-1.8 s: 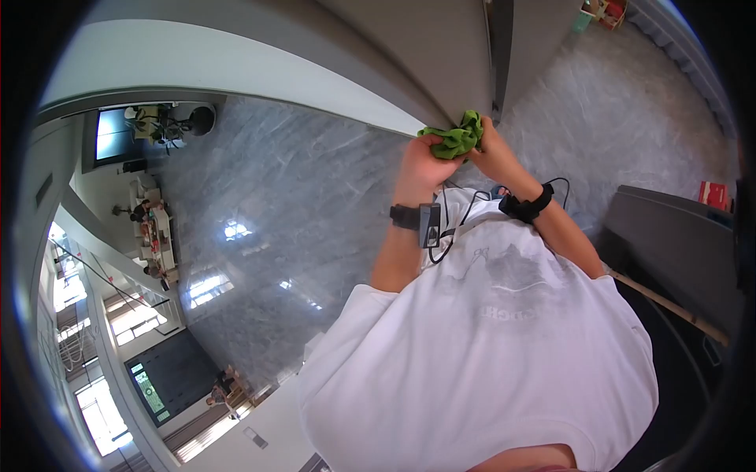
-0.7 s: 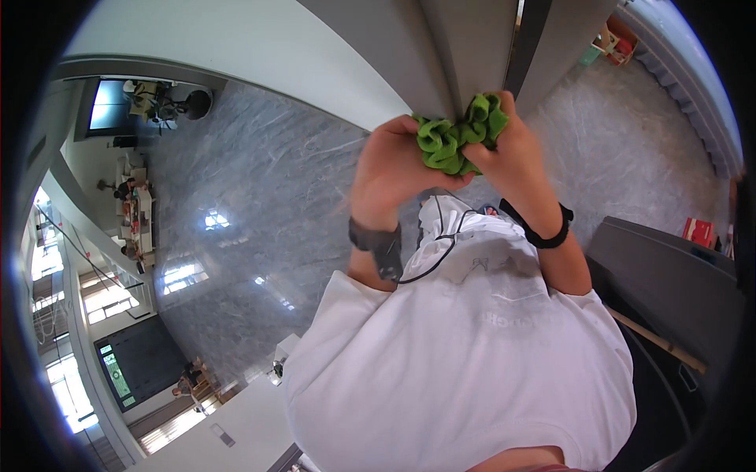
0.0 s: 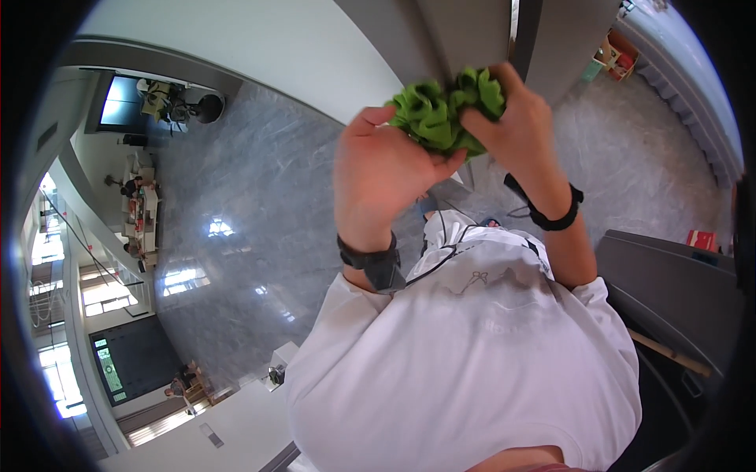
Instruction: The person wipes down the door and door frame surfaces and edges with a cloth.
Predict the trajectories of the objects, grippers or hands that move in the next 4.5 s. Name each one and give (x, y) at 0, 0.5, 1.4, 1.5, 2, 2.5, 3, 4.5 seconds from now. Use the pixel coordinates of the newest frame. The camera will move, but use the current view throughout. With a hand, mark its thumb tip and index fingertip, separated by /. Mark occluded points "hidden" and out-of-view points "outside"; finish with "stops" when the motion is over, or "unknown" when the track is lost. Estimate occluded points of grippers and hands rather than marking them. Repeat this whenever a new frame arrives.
green cleaning cloth: (446, 111) (453, 129) (438, 106) (440, 110) (443, 131) (445, 133) (466, 119) (493, 72)
left hand: (391, 103)/(439, 102) (468, 162)/(447, 143) (451, 156)/(415, 103) (456, 154)/(424, 107) (460, 154)/(438, 125) (455, 136)/(421, 112) (476, 121)/(443, 104) (514, 85)/(486, 59)
right hand: (465, 112)/(484, 82) (467, 131)/(485, 104) (463, 101)/(483, 76) (465, 106)/(484, 82) (464, 130)/(479, 112) (619, 416)/(612, 377) (547, 222)/(559, 188) (509, 82)/(500, 45)

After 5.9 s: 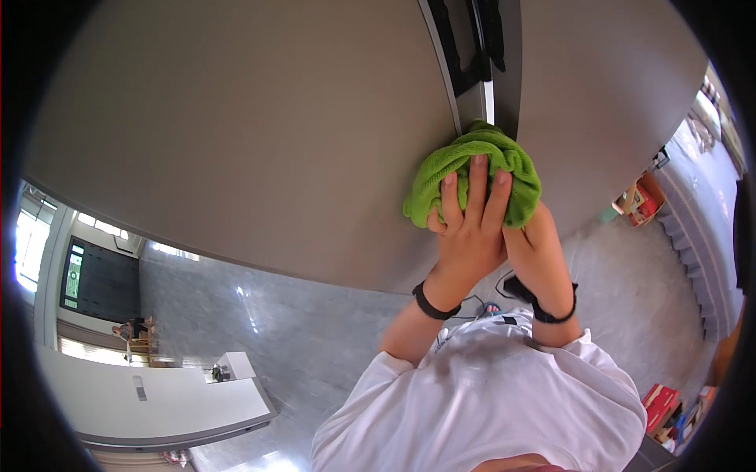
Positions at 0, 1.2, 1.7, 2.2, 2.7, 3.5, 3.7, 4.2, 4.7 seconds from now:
green cleaning cloth: (475, 175) (387, 207) (458, 159) (415, 169) hidden outside (101, 46) outside hidden
left hand: (505, 209)/(494, 166) (465, 243)/(445, 199) (496, 201)/(487, 151) (454, 202)/(447, 161) unknown
right hand: (501, 211)/(496, 175) (413, 257)/(415, 197) (479, 181)/(480, 146) (420, 217)/(425, 168) unknown

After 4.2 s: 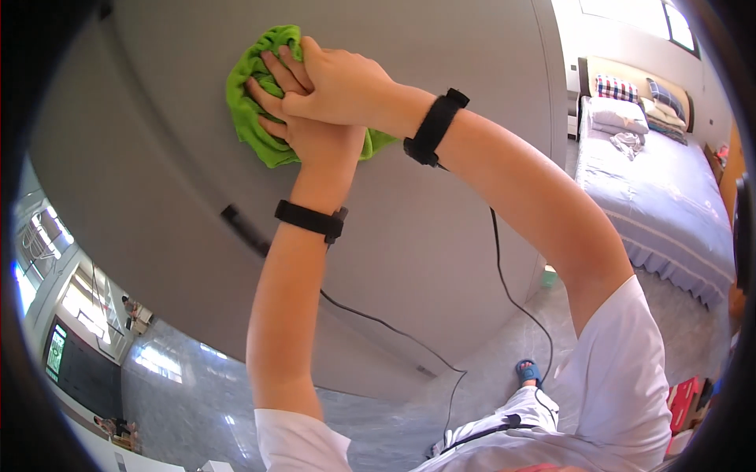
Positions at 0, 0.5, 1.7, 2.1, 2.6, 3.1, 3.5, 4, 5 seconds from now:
green cleaning cloth: (274, 100) (446, 44) (378, 41) (242, 115) (174, 125) (244, 47) (399, 25) (469, 23) (303, 35)
left hand: (350, 84)/(294, 46) (494, 61)/(484, 18) (430, 45)/outside (292, 106)/(251, 52) (220, 112)/(168, 63) (267, 35)/outside (431, 27)/outside (501, 47)/(495, 12) (329, 5)/outside
right hand: (287, 102)/(312, 62) (473, 36)/(471, 9) (394, 7)/outside (226, 100)/(215, 62) (137, 111)/(150, 85) (217, 10)/outside outside (496, 9)/outside outside

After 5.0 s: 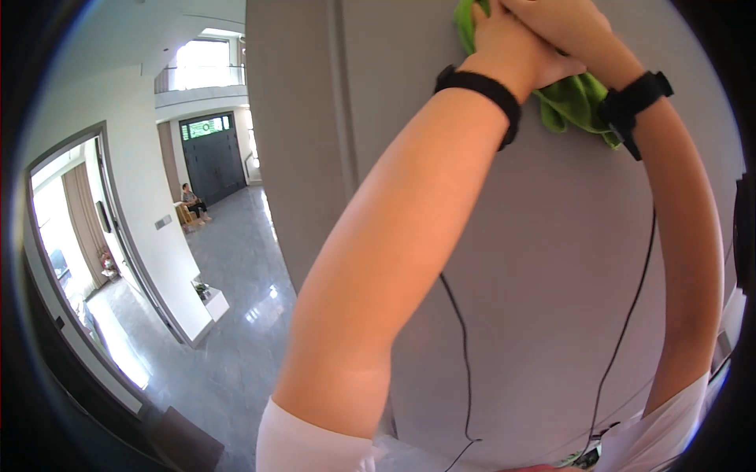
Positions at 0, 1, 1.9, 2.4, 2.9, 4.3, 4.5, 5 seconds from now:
green cleaning cloth: (543, 71) outside (692, 109) (675, 84) (610, 43) (377, 67) (362, 65) (464, 63)
left hand: (579, 53)/(556, 1) (466, 2)/outside unknown

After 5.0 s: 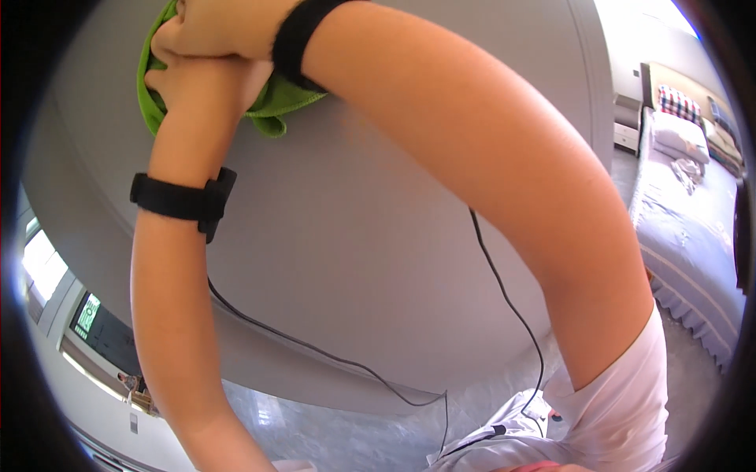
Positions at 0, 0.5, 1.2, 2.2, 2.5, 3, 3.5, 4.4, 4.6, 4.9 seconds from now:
green cleaning cloth: (207, 77) (445, 25) (571, 116) (399, 309) (359, 347) (373, 370) (476, 306) (575, 259) (573, 261) (547, 287)
left hand: (257, 42)/(218, 2) outside (580, 91)/(594, 68) (442, 313)/(423, 291) (401, 342)/(371, 332) (409, 354)/(372, 349) (518, 303)/(492, 279) (591, 277)/(592, 252) (583, 281)/(583, 261) (558, 304)/(557, 284)
right hand: (174, 17)/(191, 19) outside (603, 67)/(590, 49) (409, 333)/(394, 285) (372, 372)/(338, 348) (372, 385)/(344, 370) (474, 333)/(451, 314) (581, 255)/(588, 249) (577, 260)/(584, 253) (557, 281)/(558, 277)

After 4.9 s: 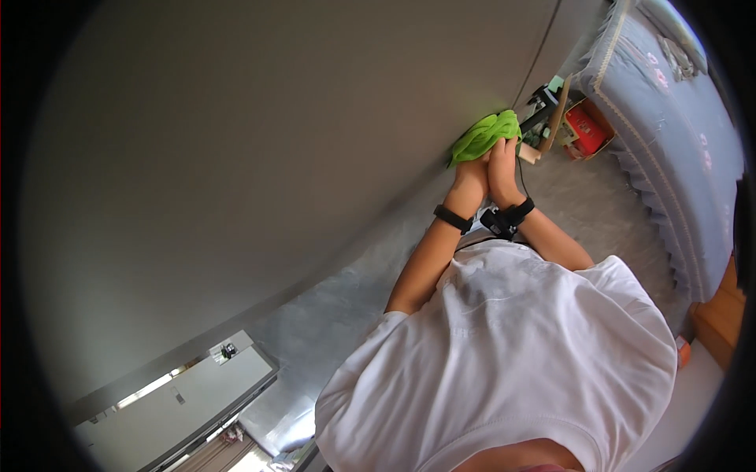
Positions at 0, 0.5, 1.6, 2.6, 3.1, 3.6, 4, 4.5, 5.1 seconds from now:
green cleaning cloth: (484, 135) (429, 180) (323, 249) (360, 219) (510, 97) (499, 105) (446, 140) (338, 226) (309, 236)
left hand: (499, 158)/(498, 131) (445, 198)/(445, 177) (345, 228)/(319, 237) (427, 185)/(392, 173) (546, 123)/(536, 91) (528, 134)/(515, 102) (474, 162)/(448, 143) (378, 205)/(331, 219) (335, 222)/(295, 240)
right hand: (497, 134)/(499, 124) (438, 187)/(443, 171) (332, 270)/(310, 262) (377, 235)/(358, 232) (520, 118)/(532, 77) (502, 131)/(514, 87) (452, 193)/(455, 131) (364, 243)/(355, 234) (329, 248)/(305, 221)

